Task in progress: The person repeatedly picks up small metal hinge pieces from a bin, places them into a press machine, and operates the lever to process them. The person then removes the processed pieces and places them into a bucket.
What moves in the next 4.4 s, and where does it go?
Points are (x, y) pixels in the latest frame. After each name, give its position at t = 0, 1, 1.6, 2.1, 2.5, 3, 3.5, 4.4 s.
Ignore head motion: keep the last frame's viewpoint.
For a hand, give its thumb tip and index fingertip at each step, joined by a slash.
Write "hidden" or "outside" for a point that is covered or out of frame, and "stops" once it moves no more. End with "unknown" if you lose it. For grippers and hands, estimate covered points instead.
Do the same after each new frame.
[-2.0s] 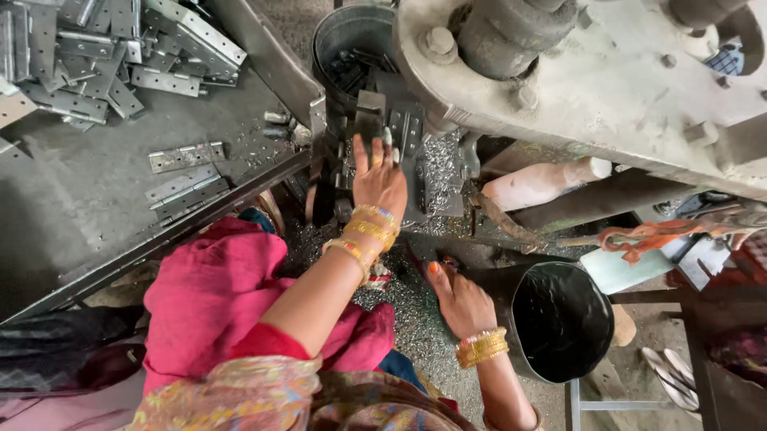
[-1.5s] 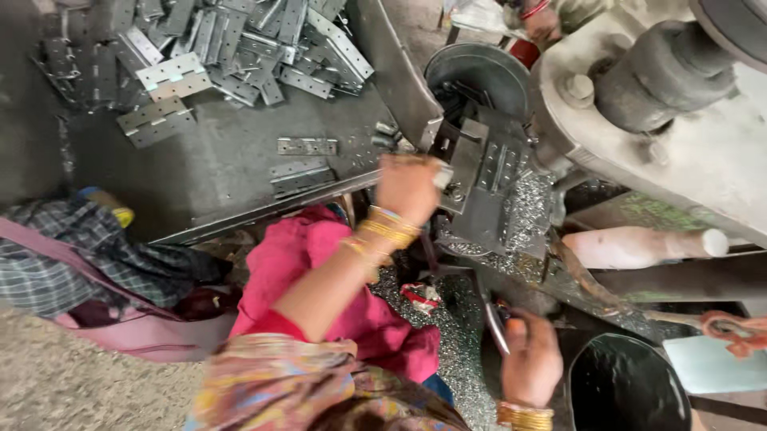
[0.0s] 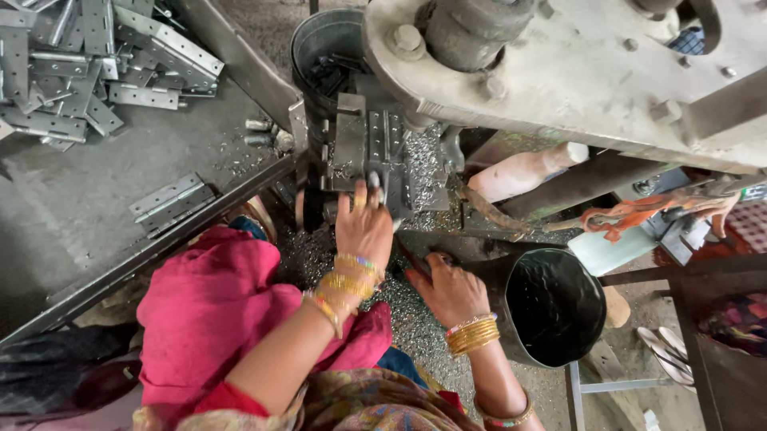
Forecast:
metal pipe lever handle: (415, 261) (413, 268) (419, 287) (413, 296) (433, 261) (427, 258) (417, 252) (418, 281)
steel hinge: (385, 136) (374, 105) hidden hidden hidden hidden hidden hidden
steel hinge: (383, 192) (382, 152) (388, 141) (383, 137) (399, 210) (399, 178) (385, 178) (388, 156)
left hand: (389, 218)/(376, 209) (378, 194)/(373, 188) (385, 177)/(380, 164) (379, 174)/(379, 160) (385, 229)/(388, 215) (400, 204)/(388, 195) (379, 209)/(377, 197) (384, 189)/(380, 184)
right hand: (411, 272)/(433, 264) (425, 281)/(440, 295) (421, 286)/(435, 286) (413, 295)/(425, 305) (449, 240)/(453, 242) (438, 241)/(446, 246) (432, 240)/(446, 237) (428, 279)/(436, 290)

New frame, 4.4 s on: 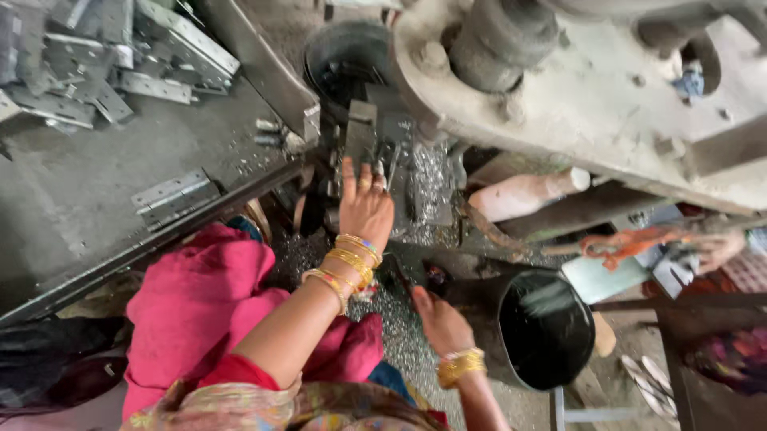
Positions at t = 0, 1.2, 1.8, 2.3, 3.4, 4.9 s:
metal pipe lever handle: (410, 291) (435, 294) (430, 288) (429, 286) hidden (407, 272)
steel hinge: (391, 165) (389, 147) (389, 147) (389, 147) (389, 147) (375, 117)
steel hinge: (171, 193) hidden (162, 169) (120, 169) (394, 231) (383, 168)
steel hinge: (181, 208) (181, 208) (181, 208) (156, 164) (129, 171) (129, 171)
left hand: (383, 198)/(379, 192) (231, 188)/(224, 165) (188, 195)/(163, 173) (157, 179)/(149, 172) (366, 217)/(367, 207) (387, 203)/(366, 192)
right hand: (420, 289)/(427, 302) (452, 272)/(455, 268) (451, 270)/(449, 265) (445, 270)/(443, 266) (400, 254)/(410, 222) (407, 290)/(427, 282)

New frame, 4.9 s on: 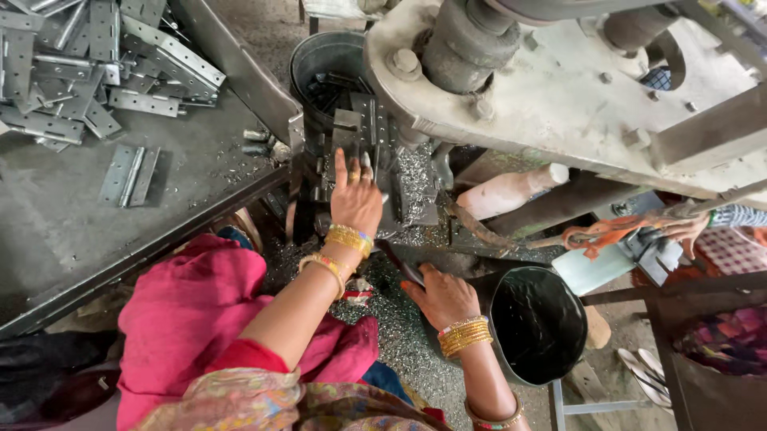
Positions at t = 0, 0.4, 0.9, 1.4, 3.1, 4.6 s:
metal pipe lever handle: (405, 268) (407, 301) (406, 306) (405, 296) (429, 258) (429, 258)
steel hinge: (369, 119) (372, 116) (373, 118) (366, 83) hidden hidden
steel hinge: (375, 165) (376, 181) (378, 178) (380, 158) hidden hidden
right hand: (404, 285)/(424, 278) (400, 305)/(419, 296) (401, 308)/(419, 306) (401, 308)/(417, 311) (408, 346)/(408, 335) (423, 404)/(413, 396)

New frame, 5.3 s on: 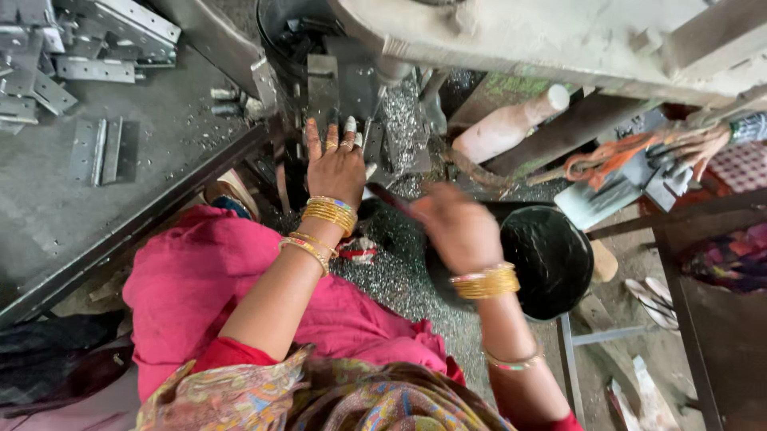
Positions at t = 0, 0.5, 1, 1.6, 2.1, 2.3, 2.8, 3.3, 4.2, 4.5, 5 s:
metal pipe lever handle: (401, 207) (402, 254) (403, 251) (403, 250) (404, 258) (404, 237) (410, 248) (416, 235) (403, 237) (397, 228) (397, 250)
steel hinge: (364, 144) (356, 136) (362, 131) (360, 114) (357, 103) (358, 91) (343, 92) stops
steel hinge: (98, 151) (98, 151) (98, 151) (98, 151) (98, 151) (98, 151) (98, 151) (45, 130) (272, 93) (346, 141) (352, 139)
left hand: (357, 157)/(354, 147) (367, 155)/(348, 142) (369, 157)/(351, 140) (361, 147)/(351, 134) (359, 140)/(350, 123) (359, 138)/(356, 117) (298, 146)/(293, 129) (71, 160)/(59, 145) (307, 141)/(305, 115) (374, 194)/(355, 161) (360, 161)/(346, 147)
right hand: (428, 208)/(436, 201) (400, 259)/(421, 254) (403, 259)/(424, 260) (402, 257)/(419, 253) (401, 262)/(417, 257) (406, 255)/(424, 253) (417, 246)/(424, 231) (431, 225)/(435, 221) (414, 225)/(419, 224) (397, 234)/(413, 224) (397, 257)/(417, 247)

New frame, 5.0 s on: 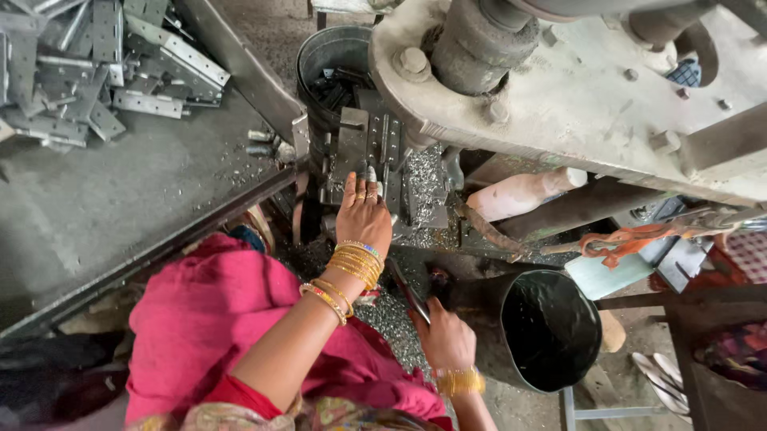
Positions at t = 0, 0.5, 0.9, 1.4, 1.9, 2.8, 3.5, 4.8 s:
metal pipe lever handle: (412, 299) (409, 311) (411, 311) (413, 313) (407, 312) (406, 268) (411, 273) (408, 282)
steel hinge: (382, 188) (377, 186) (381, 177) (385, 168) (383, 157) (378, 204) (380, 172) (380, 147)
left hand: (388, 210)/(376, 195) (381, 220)/(368, 201) (381, 203)/(372, 186) (379, 197)/(375, 175) (380, 190)/(376, 169) (373, 226)/(368, 218) (385, 204)/(372, 194) (380, 190)/(377, 185)
right hand: (412, 307)/(433, 299) (406, 317)/(425, 316) (409, 314)/(430, 310) (409, 319)/(429, 315) (403, 320)/(422, 315) (412, 291)/(432, 277) (411, 303)/(433, 302) (415, 296)/(434, 288)

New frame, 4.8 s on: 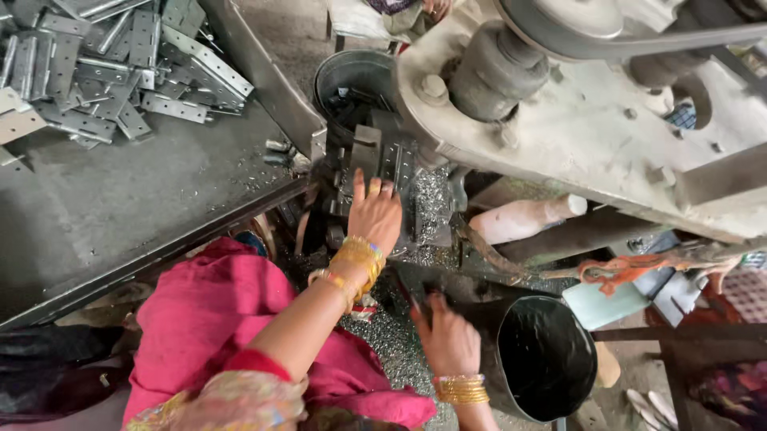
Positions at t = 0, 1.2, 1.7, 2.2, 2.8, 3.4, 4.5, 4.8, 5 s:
metal pipe lever handle: (412, 299) (465, 273) (465, 273) (465, 273) (457, 270) (436, 289) (451, 324) (451, 324) (419, 293)
bunch of steel hinges: hidden outside outside (65, 183) (103, 206) stops
steel hinge: hidden hidden hidden hidden (87, 191) (111, 214) (432, 296) (386, 219) (390, 230)
left hand: (393, 207)/(390, 202) (146, 148)/(141, 145) outside (125, 181)/(86, 192) (27, 211)/(17, 201) (136, 221)/(93, 221) (412, 301)/(417, 294) (379, 237)/(378, 216) (389, 249)/(381, 247)

